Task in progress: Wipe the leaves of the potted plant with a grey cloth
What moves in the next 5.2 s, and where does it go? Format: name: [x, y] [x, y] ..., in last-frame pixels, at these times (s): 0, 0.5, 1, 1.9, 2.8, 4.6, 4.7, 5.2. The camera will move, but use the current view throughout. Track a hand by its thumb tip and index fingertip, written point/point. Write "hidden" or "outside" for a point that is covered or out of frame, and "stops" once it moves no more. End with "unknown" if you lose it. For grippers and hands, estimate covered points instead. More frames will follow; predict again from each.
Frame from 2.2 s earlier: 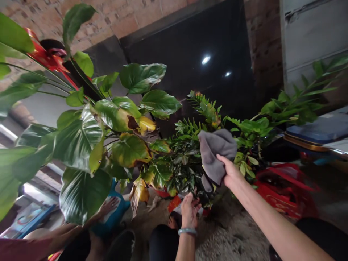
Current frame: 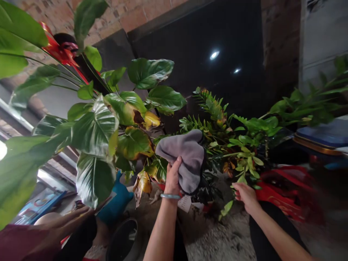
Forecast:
grey cloth: [185, 158] [198, 169] [203, 166] [220, 201] [198, 185] [191, 207] [192, 205] [199, 204]
left hand: [181, 155]/[178, 155] [194, 163]/[189, 162] [199, 161]/[193, 160] [217, 193]/[212, 188] [199, 180]/[195, 179] [186, 195]/[185, 195] [184, 195]/[183, 195] [192, 197]/[189, 193]
right hand: [230, 184]/[236, 184] [229, 178]/[232, 179] [237, 173]/[235, 173] [235, 177]/[234, 173] [240, 176]/[235, 174] [238, 179]/[234, 176] stops

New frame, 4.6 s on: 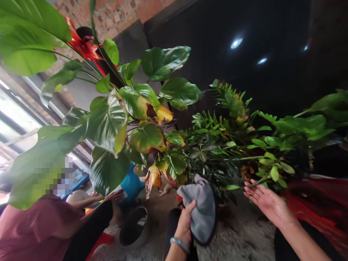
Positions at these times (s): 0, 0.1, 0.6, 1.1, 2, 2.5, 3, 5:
grey cloth: [201, 207] [202, 206] [209, 206] [213, 185] [212, 150] [219, 166] [224, 169] [203, 194]
left hand: [196, 195]/[195, 194] [194, 195]/[192, 193] [202, 197]/[198, 192] [211, 181]/[208, 180] [209, 153]/[202, 152] [216, 163]/[208, 160] [219, 165]/[212, 161] [200, 187]/[199, 186]

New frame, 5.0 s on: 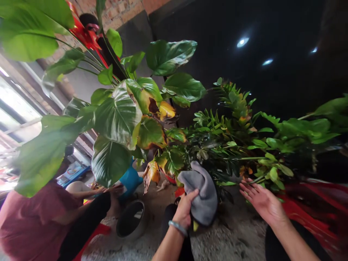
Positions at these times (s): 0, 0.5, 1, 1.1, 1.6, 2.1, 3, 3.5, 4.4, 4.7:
grey cloth: [201, 191] [183, 179] [185, 168] [189, 179] [179, 159] [179, 157] [224, 204] [232, 199] [215, 153] [227, 201]
left hand: [199, 185]/[197, 183] [182, 180]/[182, 179] [182, 169]/[183, 167] [187, 179]/[189, 178] [179, 164]/[176, 160] [179, 161]/[177, 157] [222, 193]/[215, 186] [231, 185]/[226, 182] [215, 154]/[208, 153] [228, 192]/[220, 186]

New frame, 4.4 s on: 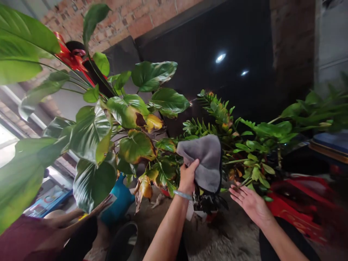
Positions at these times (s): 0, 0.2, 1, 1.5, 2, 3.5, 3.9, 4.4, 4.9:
grey cloth: [203, 161] [219, 208] [211, 177] [213, 187] [213, 176] [189, 181] [175, 173] [189, 194] [204, 220]
left hand: [203, 161]/[197, 162] [218, 198]/[212, 194] [205, 172]/[201, 169] [205, 178]/[200, 175] [206, 173]/[199, 169] [186, 181]/[188, 179] [175, 181]/[173, 178] unknown
right hand: [243, 187]/[238, 184] [244, 187]/[239, 185] [247, 189]/[241, 186] [253, 184]/[247, 182] [250, 183]/[244, 181] [250, 186]/[244, 184] stops

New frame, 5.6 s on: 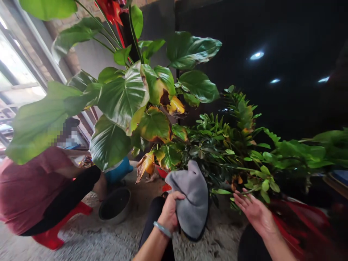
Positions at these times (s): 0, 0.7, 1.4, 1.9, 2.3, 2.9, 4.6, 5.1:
grey cloth: [191, 199] [187, 188] [212, 175] [227, 171] [227, 210] [230, 216] [182, 196] [182, 178]
left hand: [184, 196]/[184, 189] [178, 186]/[177, 180] [206, 168]/[198, 162] [218, 166]/[208, 161] [223, 199]/[217, 191] [229, 205]/[222, 196] [181, 192]/[180, 192] [181, 181]/[177, 177]

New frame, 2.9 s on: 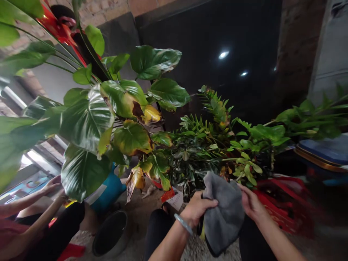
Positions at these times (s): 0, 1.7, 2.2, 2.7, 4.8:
grey cloth: [223, 211] [178, 204] [175, 186] hidden [225, 198]
left hand: [220, 200]/[213, 193] [175, 201]/[174, 200] [174, 189]/[169, 186] unknown
right hand: [235, 185]/[233, 184] [237, 185]/[232, 182] [237, 184]/[232, 182] [237, 184]/[232, 182] [222, 189]/[224, 182]

